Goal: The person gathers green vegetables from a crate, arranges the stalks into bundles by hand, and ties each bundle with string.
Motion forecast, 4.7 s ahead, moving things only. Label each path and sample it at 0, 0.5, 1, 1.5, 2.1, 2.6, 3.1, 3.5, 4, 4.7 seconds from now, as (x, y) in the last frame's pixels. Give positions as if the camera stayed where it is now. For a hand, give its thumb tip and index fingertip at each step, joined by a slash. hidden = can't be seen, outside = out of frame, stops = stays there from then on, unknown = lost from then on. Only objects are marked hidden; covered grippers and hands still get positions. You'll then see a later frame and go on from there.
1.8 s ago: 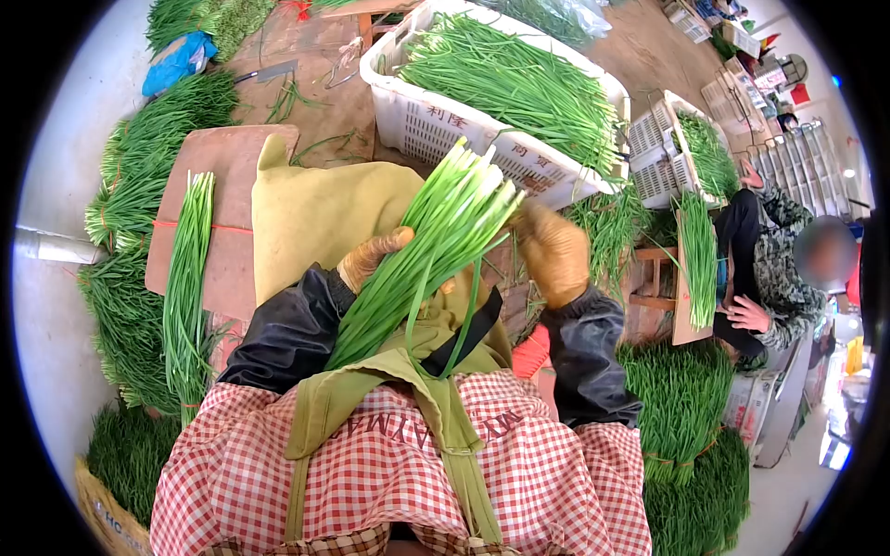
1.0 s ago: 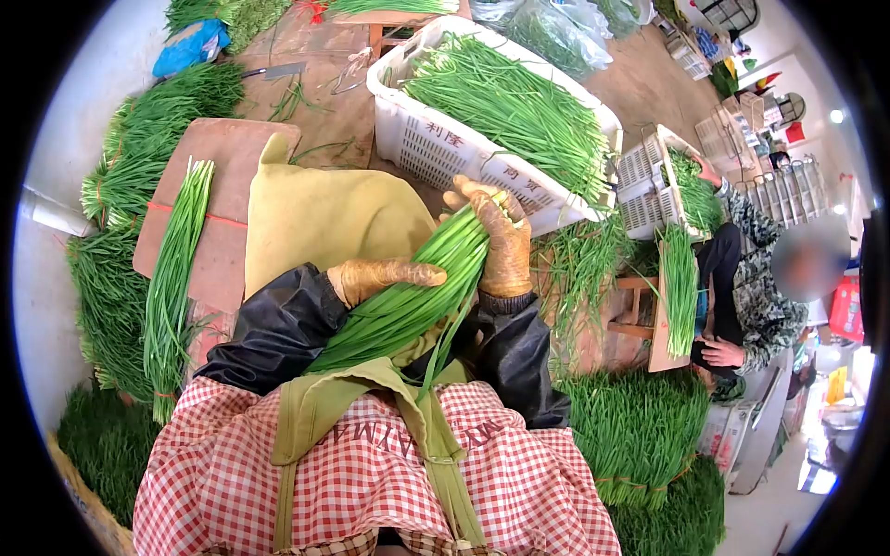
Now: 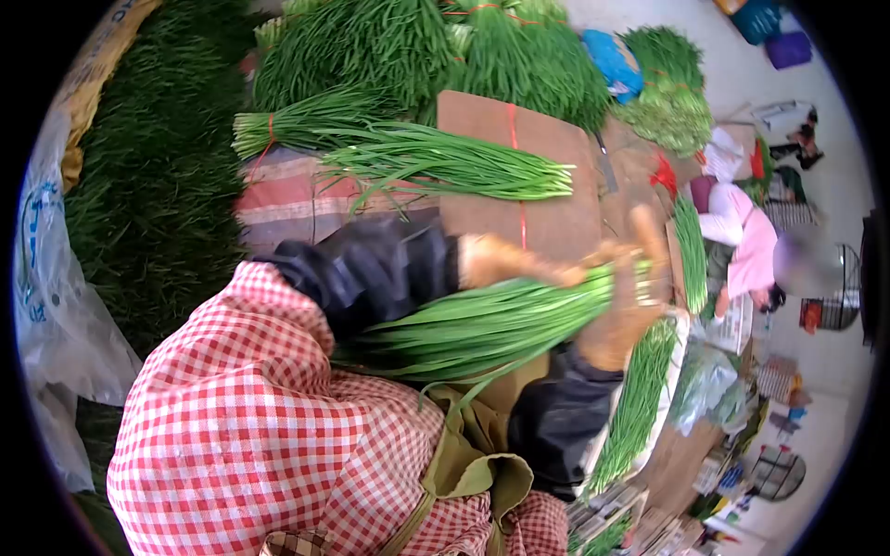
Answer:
bunch of green chives: (501, 320) (497, 256) (458, 181) (500, 209) (516, 231) (622, 307) stops
left hand: (566, 270)/(589, 289) (459, 234)/(468, 240) (515, 81)/(542, 49) (544, 199)/(542, 174) (541, 213)/(572, 152) (662, 425)/(677, 413) unknown
right hand: (622, 247)/(639, 217) (630, 207)/(630, 198) (575, 178)/(568, 180) (580, 169)/(566, 182) (564, 485)/(558, 484) (607, 456)/(633, 453) (585, 503)/(588, 504) (446, 497)/(443, 501) (410, 446)/(403, 443) (623, 512)/(627, 499)

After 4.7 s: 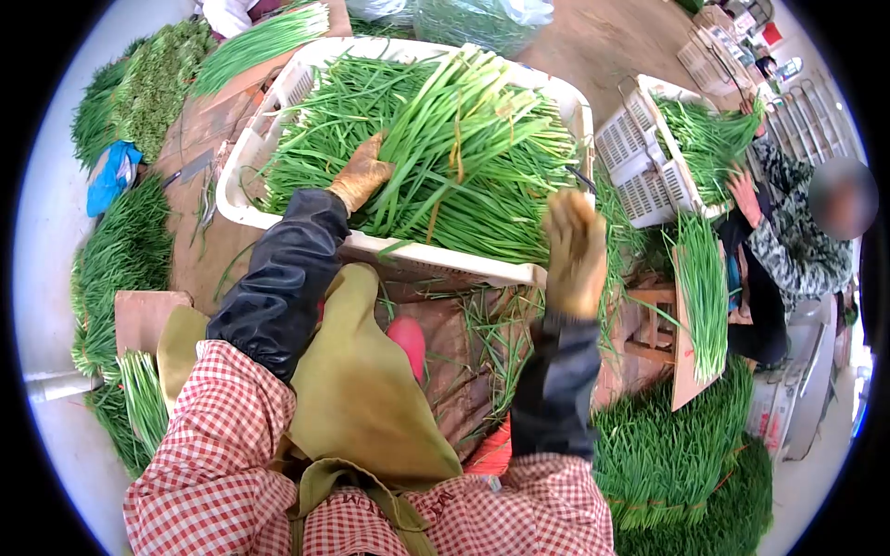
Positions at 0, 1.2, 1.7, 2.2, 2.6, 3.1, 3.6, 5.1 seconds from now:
bunch of green chives: (431, 132) (444, 170) (346, 145) (420, 151) (746, 356) outside (458, 431) (447, 462)
left hand: (396, 166)/(393, 132) (474, 228)/(436, 129) (390, 193)/(370, 131) (209, 315)/(199, 272) (172, 334)/(166, 331) outside/(517, 552) (461, 432)/(496, 404) (476, 435)/(485, 440)
right hand: (610, 222)/(580, 200) (495, 110)/(448, 102) (313, 195)/(337, 93) (510, 77)/(515, 76) unknown

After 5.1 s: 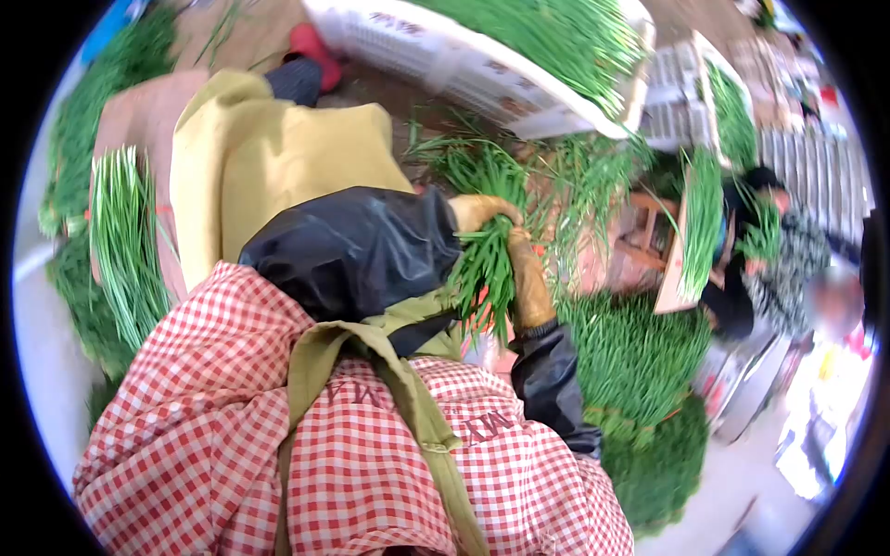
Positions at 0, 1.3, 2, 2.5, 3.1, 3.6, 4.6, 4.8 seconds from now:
bunch of green chives: (487, 236) (392, 187) (377, 169) (371, 192) (345, 175) (361, 182) (391, 205) (397, 210)
left hand: (516, 218)/(519, 232) (328, 272)/(348, 237) (269, 182)/(329, 134) (274, 230)/(311, 178) (249, 201)/(292, 163) (264, 230)/(310, 200) (291, 258)/(333, 242) (297, 260)/(340, 247)
right hand: (523, 229)/(496, 228) (464, 190)/(478, 172) (481, 152)/(503, 131) (578, 183)/(567, 181) (480, 173)/(478, 168) (587, 139)/(565, 132) (607, 166)/(621, 169) (537, 132)/(517, 147)

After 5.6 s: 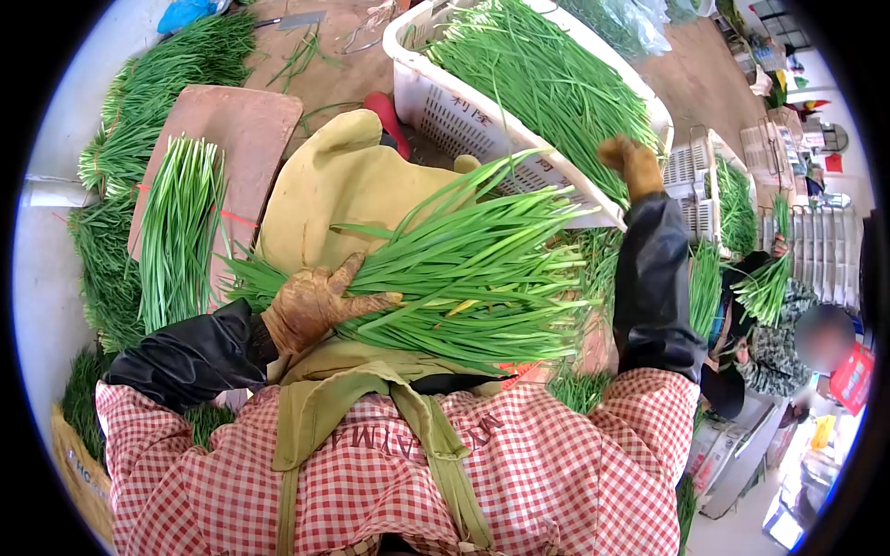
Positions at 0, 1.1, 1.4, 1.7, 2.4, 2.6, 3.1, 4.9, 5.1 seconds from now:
bunch of green chives: (438, 275) (434, 242) (433, 240) (440, 224) (424, 217) (406, 218) (414, 226) (430, 225) (430, 227)
left hand: (347, 299)/(396, 298) (343, 265)/(390, 232) (353, 264)/(394, 230) (364, 271)/(400, 228) (358, 277)/(356, 196) (349, 277)/(356, 208) (344, 269)/(369, 213) (346, 273)/(356, 192) (346, 273)/(358, 196)
right hand: (606, 122)/(589, 134) (685, 247)/(677, 250) (570, 213)/(552, 213) (657, 209)/(650, 210) (543, 216)/(550, 214) (482, 203)/(495, 180) (522, 232)/(520, 233) (576, 243)/(582, 244) (545, 221)/(553, 201)

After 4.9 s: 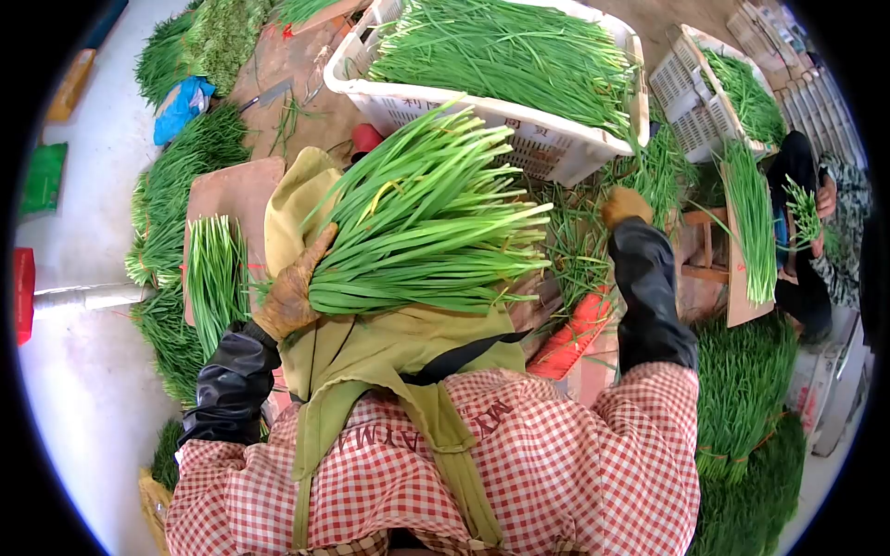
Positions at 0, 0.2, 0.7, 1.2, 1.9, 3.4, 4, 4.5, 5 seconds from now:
bunch of green chives: (410, 229) (408, 230) (397, 235) (380, 239) (354, 259) (384, 252) (382, 256) (383, 254) (394, 260)
left hand: (348, 297)/(331, 224) (346, 296)/(331, 227) (338, 294)/(330, 235) (336, 300)/(327, 244) (324, 299)/(294, 244) (352, 256)/(322, 212) (339, 259)/(319, 246) (345, 254)/(327, 238) (369, 274)/(334, 239)
right hand: (590, 196)/(599, 195) (524, 182)/(527, 160) (573, 180)/(576, 158) (582, 171)/(582, 162) (415, 177)/(401, 156) (467, 141)/(472, 142) (548, 71)/(547, 83) (486, 206)/(491, 195) (509, 214)/(503, 194)

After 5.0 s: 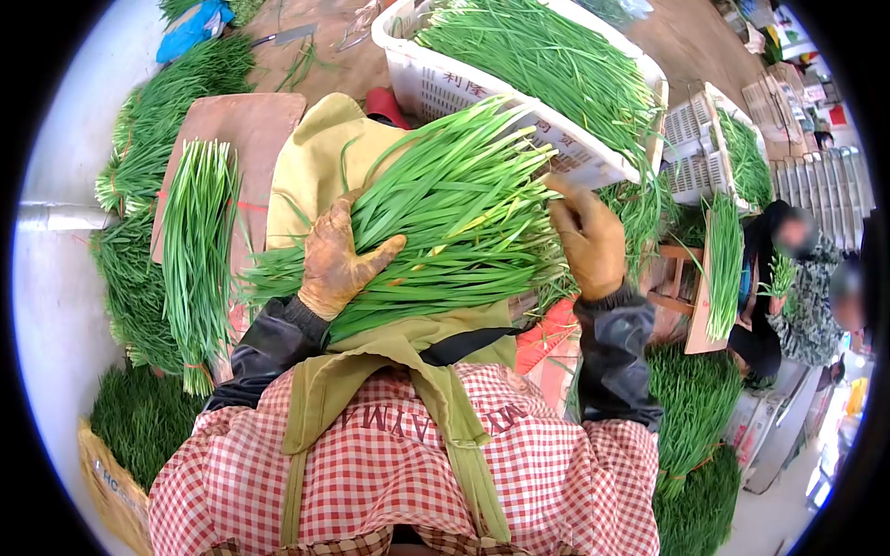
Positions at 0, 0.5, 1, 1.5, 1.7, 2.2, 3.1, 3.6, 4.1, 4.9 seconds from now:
left hand: (395, 239)/(362, 194) (383, 229)/(361, 198) (393, 235)/(362, 199) (379, 226)/(355, 206) (376, 223)/(355, 207) (366, 222)/(351, 209) (366, 225)/(356, 207) (372, 327)/(356, 220) (309, 293)/(322, 226) (335, 172)/(345, 162)
right hand: (551, 213)/(551, 193) (547, 181)/(539, 186) (581, 157)/(578, 169) (642, 151)/(638, 147) (645, 162)/(624, 153) (496, 161)/(498, 155) (584, 228)/(591, 226) (543, 180)/(510, 189) (658, 267)/(643, 272) (604, 184)/(598, 183)

